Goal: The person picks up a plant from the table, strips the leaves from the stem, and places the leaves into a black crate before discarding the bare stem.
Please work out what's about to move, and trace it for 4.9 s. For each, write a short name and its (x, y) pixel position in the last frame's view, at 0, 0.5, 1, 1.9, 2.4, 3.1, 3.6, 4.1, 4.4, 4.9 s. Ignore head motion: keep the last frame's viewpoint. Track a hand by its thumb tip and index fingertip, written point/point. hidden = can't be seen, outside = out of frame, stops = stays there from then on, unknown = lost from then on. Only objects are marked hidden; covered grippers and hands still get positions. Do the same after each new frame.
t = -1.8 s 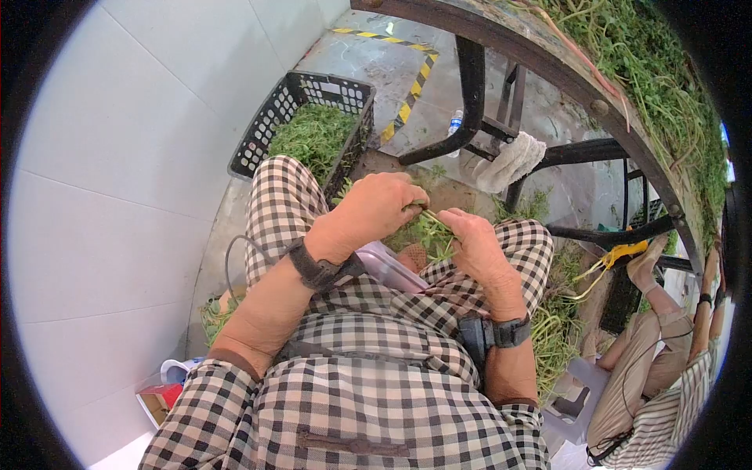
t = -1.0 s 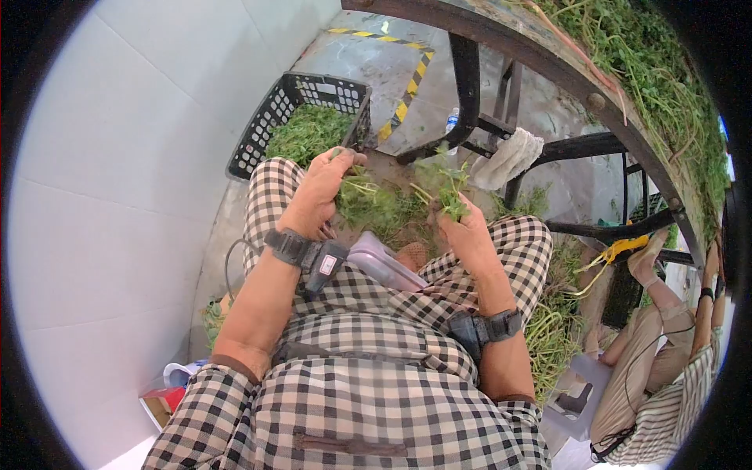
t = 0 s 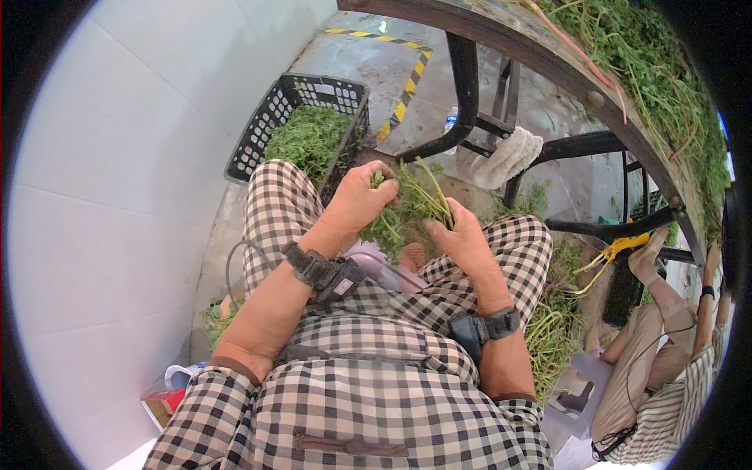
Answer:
leafy green plant stem: (432, 200) (431, 193) (422, 202) (438, 189) (434, 192) (473, 182) (595, 221) (603, 358) (597, 381) (574, 378)
handful of plucked green leaves: (381, 221) (381, 226) (340, 203) (387, 221) (395, 213) (339, 185) (358, 190) (385, 189) (371, 178) (379, 176)
left hand: (395, 184)/(392, 186) (398, 197)/(405, 180) (407, 212)/(409, 203) (393, 195)/(402, 181) (404, 204)/(407, 193) (325, 177)/(318, 149) (327, 150)/(335, 148) (358, 142)/(371, 144) (362, 151)/(370, 154) (380, 167)/(385, 157)
right hand: (431, 221)/(437, 211) (439, 214)/(437, 218) (427, 224)/(427, 219) (440, 211)/(440, 221) (437, 210)/(436, 219) (477, 197)/(470, 188) (596, 232)/(593, 220) (597, 361)/(601, 354) (591, 383)/(592, 382) (573, 379)/(576, 377)

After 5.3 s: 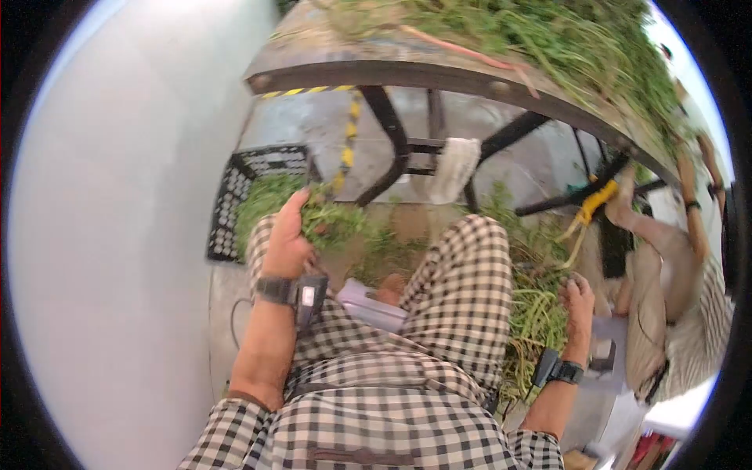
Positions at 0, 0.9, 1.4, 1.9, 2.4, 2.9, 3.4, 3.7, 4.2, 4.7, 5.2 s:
plant with curved branching stems: hidden hidden (593, 57) (579, 6) hidden (468, 101) (411, 198) (415, 200) (414, 213) (418, 191) (416, 197)
handful of plucked green leaves: (331, 223) (239, 187) hidden hidden hidden hidden hidden hidden hidden hidden hidden
handful of plucked green leaves: hidden hidden hidden hidden hidden hidden hidden hidden hidden (348, 264) (368, 263)
left hand: (308, 212)/(305, 193) (187, 161)/(187, 159) (294, 209)/(305, 208) (323, 220)/(333, 221) (327, 204)/(337, 203) (316, 168)/(329, 166) (370, 210)/(374, 201) (377, 217)/(381, 210) (370, 229)/(371, 219) (348, 208)/(354, 201) (387, 222)/(393, 216)
right hand: (572, 280)/(569, 274) (568, 222)/(564, 216) (627, 84)/(628, 86) (613, 15)/(610, 19) unknown

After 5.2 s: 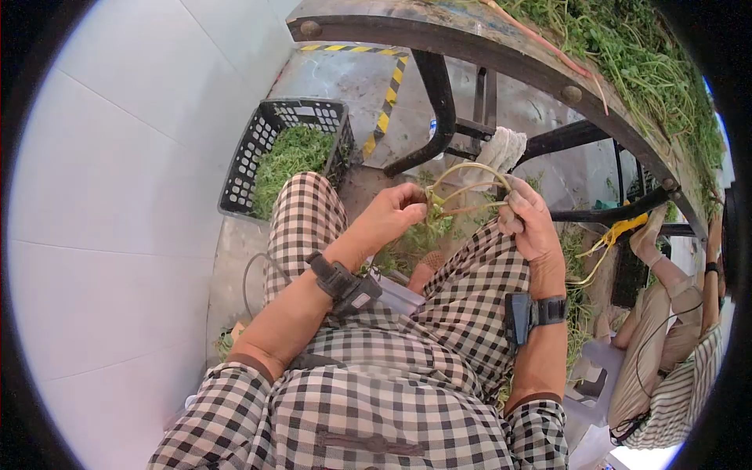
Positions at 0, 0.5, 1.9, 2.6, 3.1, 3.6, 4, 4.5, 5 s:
plant with curved branching stems: (461, 188) (457, 191) (459, 186) (480, 178) (480, 174) (479, 178) (474, 182) (406, 196) (608, 281)
handful of plucked green leaves: (394, 249) (400, 247) (412, 250) (409, 254) (410, 262) (399, 264) (398, 266) (394, 232) (372, 210)
left hand: (424, 209)/(430, 203) (409, 209)/(422, 202) (405, 202)/(412, 201) (430, 224)/(434, 214) (436, 233)/(441, 235) (434, 239)/(441, 235) (428, 236)/(427, 241) (385, 186)/(387, 188) (355, 195)/(356, 167)
right hand: (515, 193)/(500, 179) (512, 195)/(497, 182) (509, 195)/(493, 183) (522, 192)/(506, 177) (523, 191)/(507, 175) (519, 192)/(504, 177) (512, 195)/(496, 181) (454, 225)/(448, 188) (621, 313)/(625, 303)

